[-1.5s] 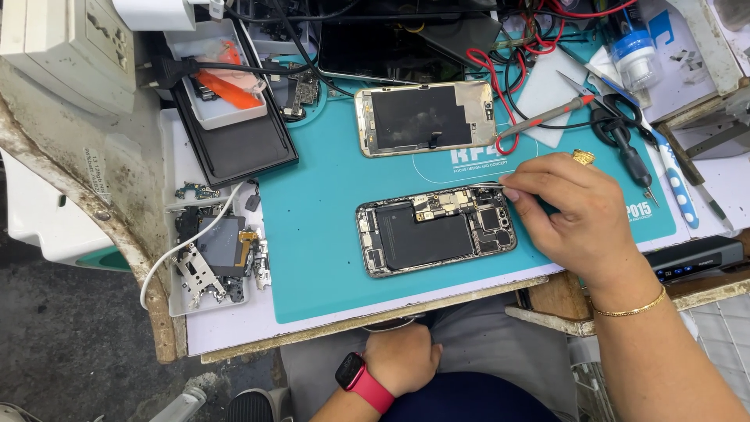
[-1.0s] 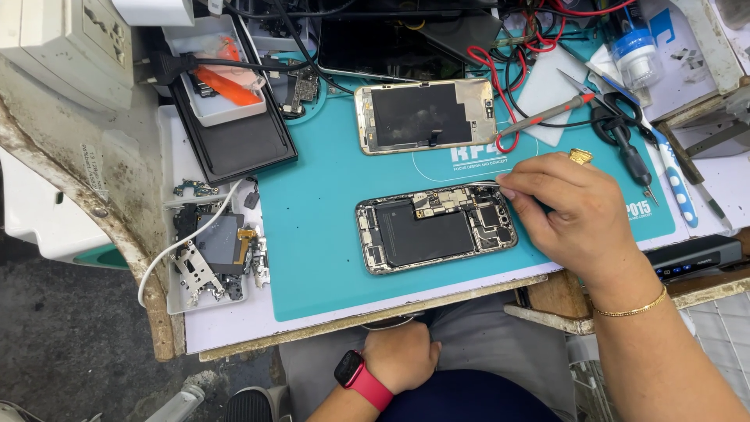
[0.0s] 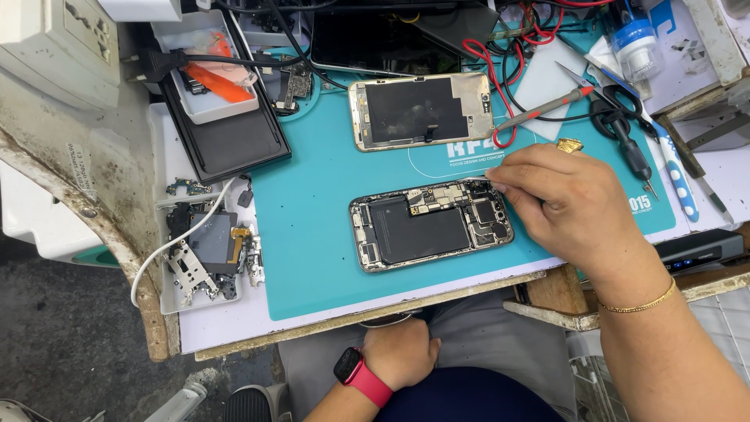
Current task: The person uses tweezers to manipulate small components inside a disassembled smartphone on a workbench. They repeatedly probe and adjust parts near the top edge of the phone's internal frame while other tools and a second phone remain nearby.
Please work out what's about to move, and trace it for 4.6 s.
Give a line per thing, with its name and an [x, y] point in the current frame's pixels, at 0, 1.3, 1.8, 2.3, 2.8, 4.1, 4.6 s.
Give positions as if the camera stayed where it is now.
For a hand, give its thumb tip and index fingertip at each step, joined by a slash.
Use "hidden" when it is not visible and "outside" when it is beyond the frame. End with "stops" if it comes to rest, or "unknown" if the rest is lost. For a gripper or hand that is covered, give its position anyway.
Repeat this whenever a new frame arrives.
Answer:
curved metal tweezers: [484, 177] [493, 176] [492, 176] [487, 178] [486, 178] [510, 169] [490, 178]
right hand: [504, 177]/[492, 178] [500, 175]/[496, 174] [503, 175]/[495, 174] [498, 177]/[492, 175] [499, 179]/[490, 176] [523, 170]/[515, 167] [503, 177]/[495, 176]

